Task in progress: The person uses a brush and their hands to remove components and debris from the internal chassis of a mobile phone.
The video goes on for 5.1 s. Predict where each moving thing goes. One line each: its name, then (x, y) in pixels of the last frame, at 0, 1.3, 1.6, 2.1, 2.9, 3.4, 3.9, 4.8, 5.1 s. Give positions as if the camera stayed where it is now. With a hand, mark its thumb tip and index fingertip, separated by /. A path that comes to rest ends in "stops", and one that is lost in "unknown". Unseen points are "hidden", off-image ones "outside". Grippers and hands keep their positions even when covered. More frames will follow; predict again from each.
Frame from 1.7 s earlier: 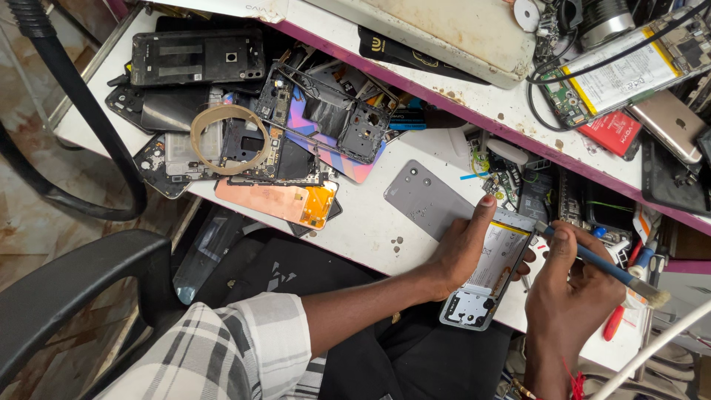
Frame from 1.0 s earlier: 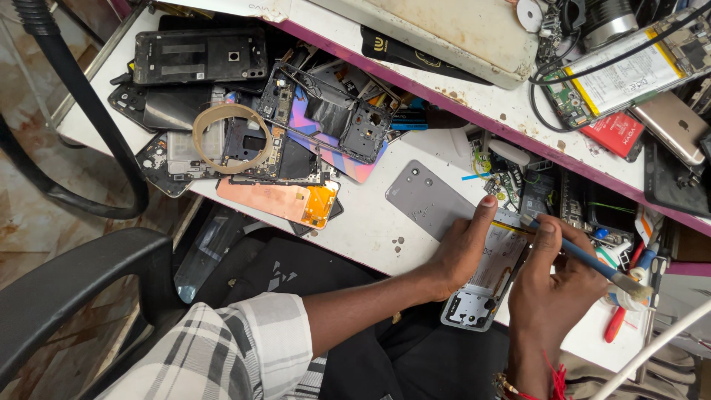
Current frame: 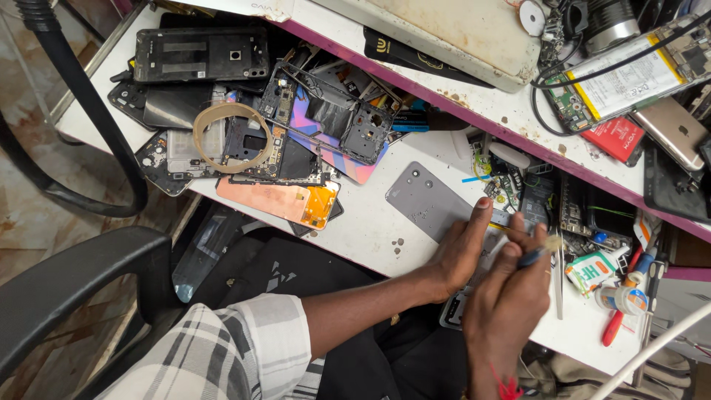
blue-handled brush: (532, 257) (581, 291) (582, 289) (615, 301) (614, 301) (605, 298) (610, 302) (539, 307) (525, 304)
left hand: (479, 200)/(485, 226) (484, 200)/(498, 243) (483, 199)/(501, 242) (484, 200)/(513, 239) (485, 202)/(511, 245) (485, 201)/(521, 244) (487, 201)/(512, 241) (488, 203)/(523, 239) (487, 199)/(534, 235)
right hand: (516, 243)/(529, 224) (618, 293)/(563, 274) (621, 290)/(568, 273) (592, 275)/(579, 267) (596, 281)/(570, 272) (608, 281)/(577, 281) (612, 285)/(566, 272) (511, 270)/(516, 259) (493, 272)/(498, 268)

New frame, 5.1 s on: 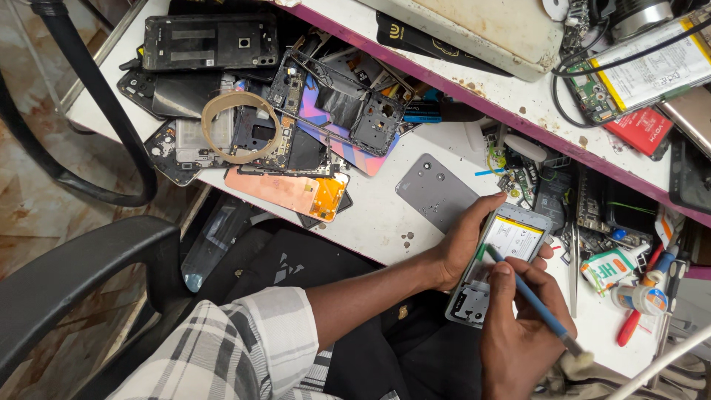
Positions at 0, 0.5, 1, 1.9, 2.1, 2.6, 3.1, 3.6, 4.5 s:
blue-handled brush: (535, 302) (547, 297) (554, 296) (554, 292) (555, 291) (553, 292) (556, 289) (553, 294) (556, 288)
left hand: (499, 193)/(547, 231) (499, 197)/(543, 235) (499, 197)/(536, 232) (493, 198)/(530, 225) (495, 198)/(533, 225) (497, 197)/(541, 230) (499, 194)/(548, 235) stops

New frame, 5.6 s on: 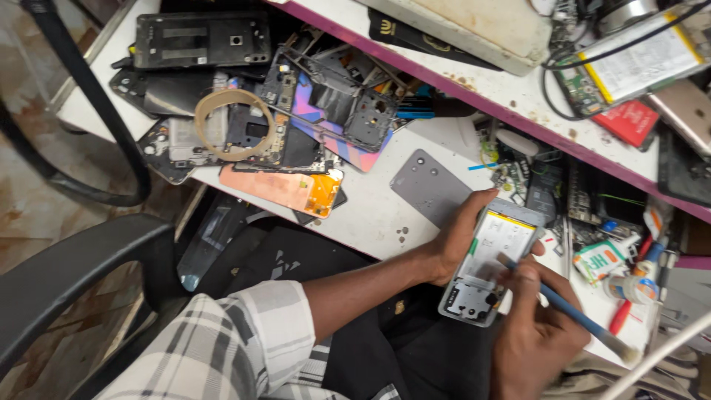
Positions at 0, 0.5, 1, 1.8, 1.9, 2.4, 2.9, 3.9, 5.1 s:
blue-handled brush: (567, 309) (522, 318) (515, 318) (499, 351) (494, 357) (540, 374) (506, 368) (520, 367) (547, 270)
right hand: (521, 271)/(519, 265) (500, 289)/(487, 276) (490, 289)/(474, 285) (475, 316)/(462, 312) (472, 320)/(459, 316) (529, 346)/(524, 341) (500, 345)/(494, 342) (500, 337)/(497, 338) (595, 271)/(604, 274)

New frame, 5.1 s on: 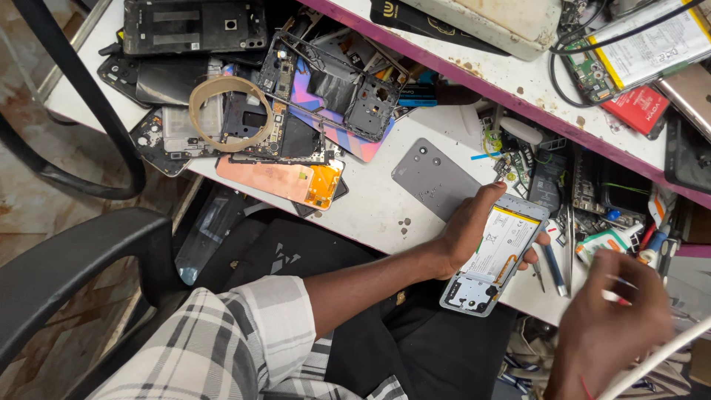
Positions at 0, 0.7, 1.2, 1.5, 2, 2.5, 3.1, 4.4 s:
blue-handled brush: (552, 263) (552, 263) (552, 263) (552, 263) (552, 263) (552, 263) (548, 250) (611, 259)
right hand: (596, 260)/(604, 263) (663, 288)/(655, 284) (650, 287)/(646, 283) (636, 288)/(634, 281) (624, 289)/(624, 280) (571, 280)/(578, 269) (549, 254)/(560, 245) (579, 238)/(593, 245)

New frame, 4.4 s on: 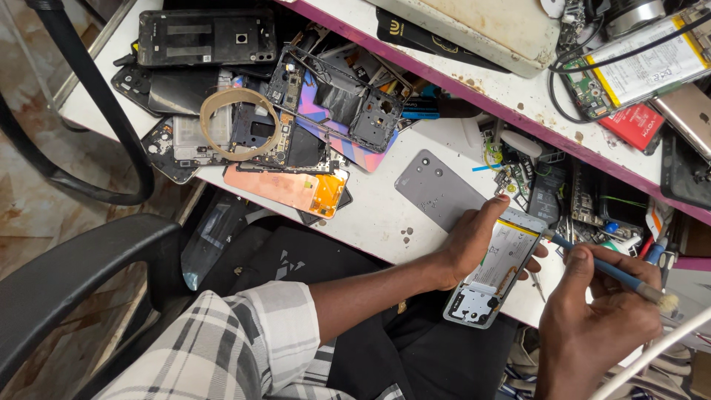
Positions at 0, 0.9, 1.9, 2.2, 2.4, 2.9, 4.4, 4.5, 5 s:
blue-handled brush: (611, 271) (561, 336) (576, 266) (586, 269) (553, 260) (563, 268) (584, 273) (561, 268) (536, 264)
left hand: (502, 195)/(534, 237) (497, 197)/(532, 232) (497, 196)/(511, 229) (497, 199)/(525, 237) (506, 210)/(504, 190) (487, 205)/(493, 211) (488, 203)/(492, 221) (496, 216)/(499, 196) (486, 196)/(496, 216)
right hand: (580, 251)/(593, 257) (538, 312)/(549, 318) (554, 242)/(566, 246) (561, 243)/(575, 248) (530, 239)/(543, 241) (539, 245)/(553, 246) (561, 251)/(575, 254) (541, 243)/(552, 246) (513, 248)/(527, 247)

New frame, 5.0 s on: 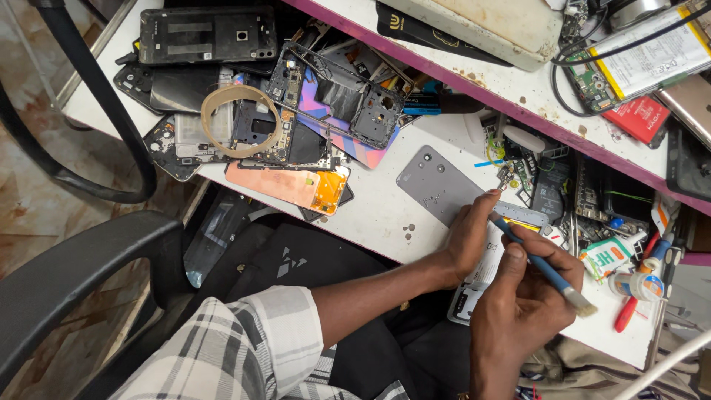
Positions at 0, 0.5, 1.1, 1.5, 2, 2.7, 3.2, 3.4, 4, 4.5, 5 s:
blue-handled brush: (540, 262) (524, 292) (501, 344) (485, 369) (496, 372) (523, 375) (515, 368) (523, 363) (509, 343) (529, 338) (540, 346)
left hand: (489, 192)/(499, 213) (491, 186)/(540, 220) (500, 186)/(542, 229) stops
right hand: (517, 245)/(531, 245) (499, 276)/(508, 271) (478, 324)/(483, 327) (459, 343)/(467, 345) (476, 353)/(483, 355) (502, 353)/(510, 351) (492, 343)/(506, 345) (498, 335)/(510, 336) (487, 325)/(496, 321) (499, 318)/(508, 318) (520, 333)/(531, 332)

